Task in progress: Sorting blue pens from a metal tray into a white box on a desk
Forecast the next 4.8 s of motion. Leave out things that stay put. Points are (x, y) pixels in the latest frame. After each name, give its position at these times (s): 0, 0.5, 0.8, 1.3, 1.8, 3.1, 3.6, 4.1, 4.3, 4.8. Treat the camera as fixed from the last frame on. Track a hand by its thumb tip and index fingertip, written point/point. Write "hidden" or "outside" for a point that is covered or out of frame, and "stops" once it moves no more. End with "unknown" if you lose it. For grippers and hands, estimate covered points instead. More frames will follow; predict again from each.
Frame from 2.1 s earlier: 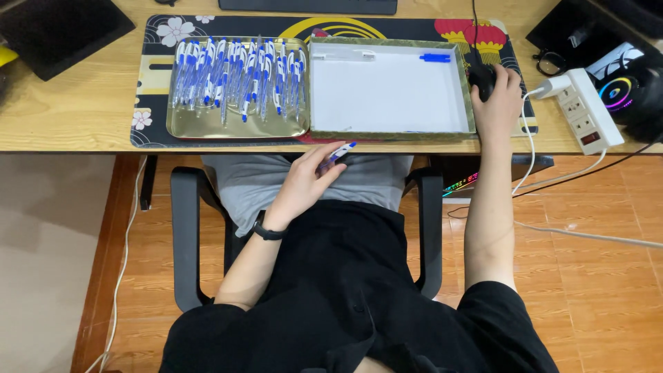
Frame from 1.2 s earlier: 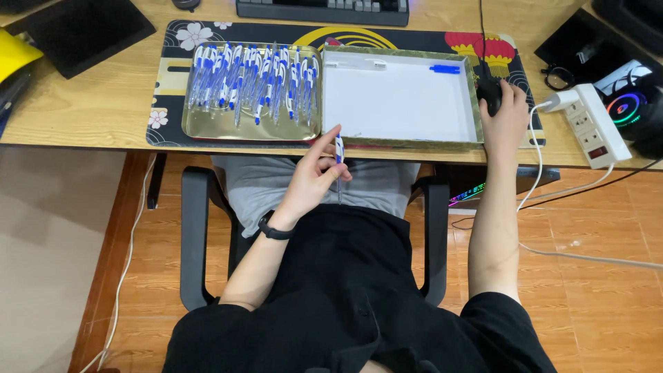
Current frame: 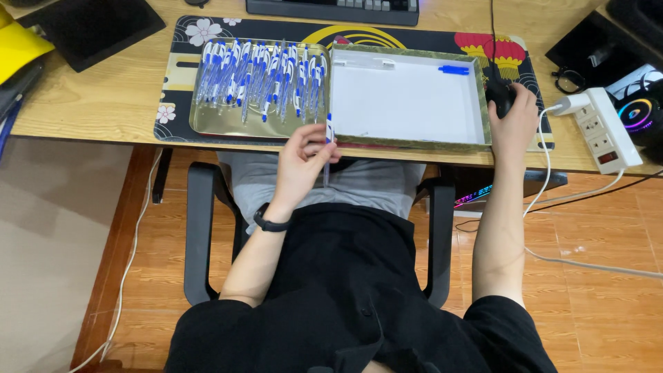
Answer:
blue and white pen: (328, 148) (276, 77) hidden hidden hidden hidden hidden hidden hidden hidden
clear pen barrel with white grip: (356, 65) (356, 65) (356, 65) (356, 65) (356, 66) (301, 104) (313, 145) (332, 149) stops
black computer mouse: (500, 97) (495, 98) (494, 99) (504, 104) (504, 96) (502, 98) (503, 112) stops
left hand: (332, 146)/(324, 124) (284, 73)/(282, 59) (291, 63)/(296, 56) (322, 69)/(319, 76) (355, 78)/(363, 81) (305, 108)/(303, 96) (330, 150)/(326, 142) (341, 153)/(339, 148) stops
right hand: (492, 105)/(514, 85) (490, 104)/(511, 86) (490, 105)/(508, 87) (504, 91)/(524, 78) (500, 94)/(520, 80) (493, 101)/(514, 88) (499, 83)/(523, 67) (349, 139)/(340, 122) (340, 138)/(334, 130) (336, 131)/(338, 126)

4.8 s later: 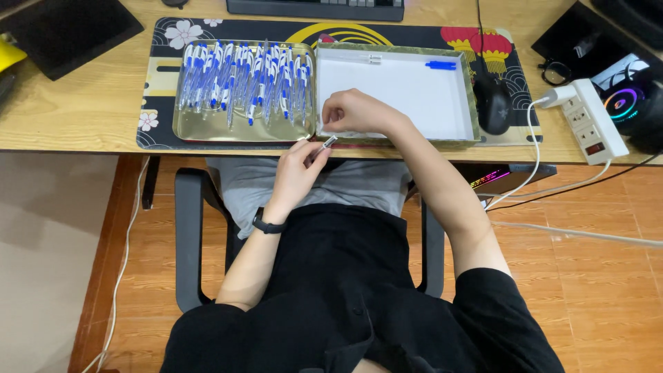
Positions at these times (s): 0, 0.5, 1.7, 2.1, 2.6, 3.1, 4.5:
right hand: (324, 131)/(325, 126) (345, 115)/(342, 111) (335, 144)/(329, 140) (335, 147)/(330, 146) (436, 80)/(429, 74) (487, 91)/(497, 77) (432, 140)/(431, 134)

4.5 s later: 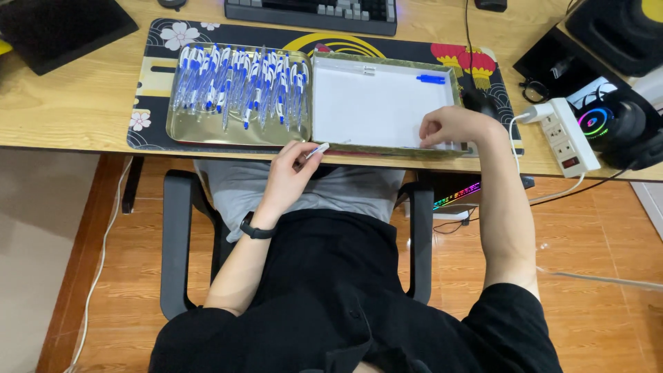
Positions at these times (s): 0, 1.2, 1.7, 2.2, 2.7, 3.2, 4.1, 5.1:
clear pen barrel with white grip: (313, 153) (316, 173) (310, 170) (313, 169) (313, 168) (316, 164) (323, 172) (322, 172)
thin blue ink refill: (435, 147) (350, 166) (340, 160) (328, 161) hidden hidden hidden hidden
blue pen cap: hidden hidden hidden hidden hidden hidden (429, 79) (443, 58)
black computer mouse: (480, 107) (480, 107) (480, 107) (480, 107) (478, 102) (481, 105) (488, 118) (488, 118)
left hand: (320, 156)/(320, 149) (337, 171)/(340, 163) (327, 167)/(329, 161) (329, 167)/(326, 147) (334, 165)/(331, 148) (328, 163)/(332, 146) (335, 170)/(343, 160) (336, 169)/(340, 163)
right hand: (424, 148)/(423, 142) (366, 163)/(360, 160) (363, 157)/(356, 156) (479, 78)/(468, 80) (467, 107)/(487, 92) (476, 97)/(492, 90) (428, 87)/(426, 87) (447, 65)/(440, 52)

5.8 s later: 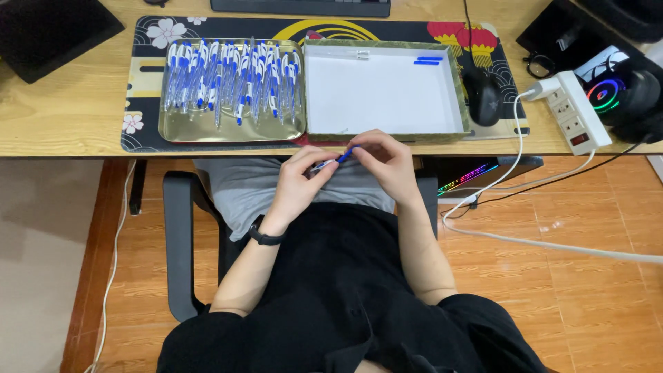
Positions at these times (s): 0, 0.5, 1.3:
blue pen cap: (345, 156) (343, 157) (334, 148)
left hand: (338, 164)/(340, 154) (336, 164)/(338, 155) (330, 162)/(331, 137)
right hand: (352, 151)/(352, 142) (351, 154)/(350, 148) (396, 127)/(389, 113)

